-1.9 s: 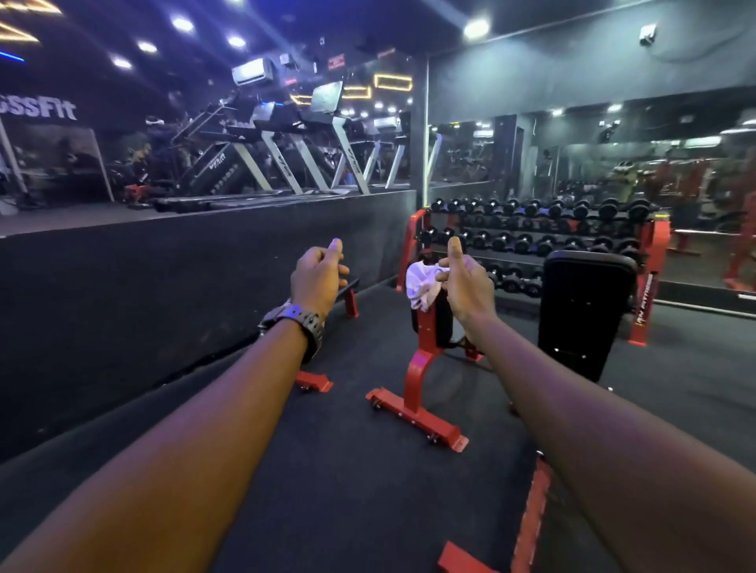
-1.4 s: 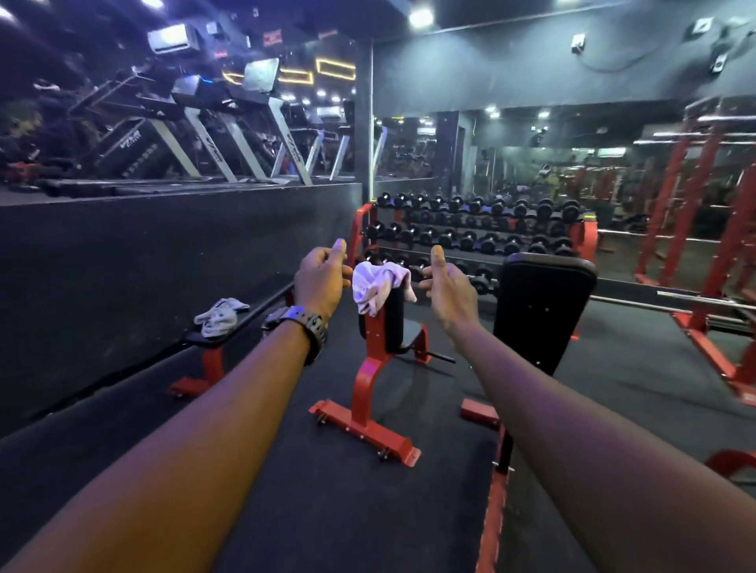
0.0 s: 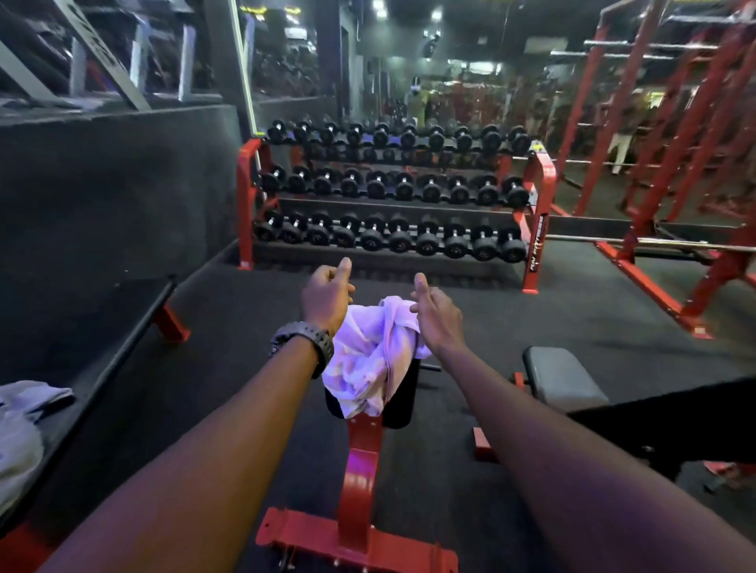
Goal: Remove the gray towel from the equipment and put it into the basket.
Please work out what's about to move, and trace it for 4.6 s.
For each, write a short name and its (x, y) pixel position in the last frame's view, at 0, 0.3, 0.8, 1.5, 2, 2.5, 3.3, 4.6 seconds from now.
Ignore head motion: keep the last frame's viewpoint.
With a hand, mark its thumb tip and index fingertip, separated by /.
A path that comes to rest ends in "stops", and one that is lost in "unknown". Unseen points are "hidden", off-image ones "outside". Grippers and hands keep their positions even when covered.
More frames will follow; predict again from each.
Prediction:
pale pink towel: (372, 354) (372, 354) (376, 347) (251, 248) outside outside outside (28, 366)
gray towel: (19, 435) (19, 435) (19, 435) (19, 435) (19, 435) (19, 435) (19, 435) outside
left hand: (344, 260)/(350, 282) (353, 279)/(351, 290) (361, 313)/(356, 308) (234, 200)/(240, 189) outside outside outside outside
right hand: (421, 278)/(412, 309) (388, 289)/(402, 298) (373, 318)/(388, 311) (233, 244)/(239, 196) outside outside (3, 306)/outside (32, 359)/(23, 337)

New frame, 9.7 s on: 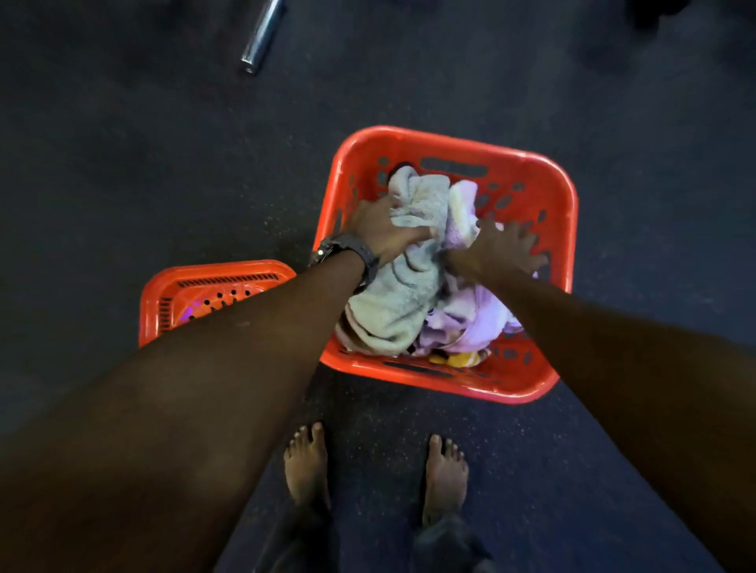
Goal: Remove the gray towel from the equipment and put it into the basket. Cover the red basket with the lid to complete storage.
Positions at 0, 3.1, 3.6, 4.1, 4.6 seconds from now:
red perforated basket lid: (215, 301) (449, 225) (435, 254) (435, 260) (431, 262)
left hand: (429, 225)/(402, 208) (283, 152)/(292, 86) (403, 215)/(381, 179) (408, 208)/(357, 157) (402, 210)/(352, 158)
right hand: (437, 245)/(478, 219) (713, 172)/(659, 180) (528, 267)/(562, 230) (532, 263)/(561, 229) (527, 264)/(554, 236)

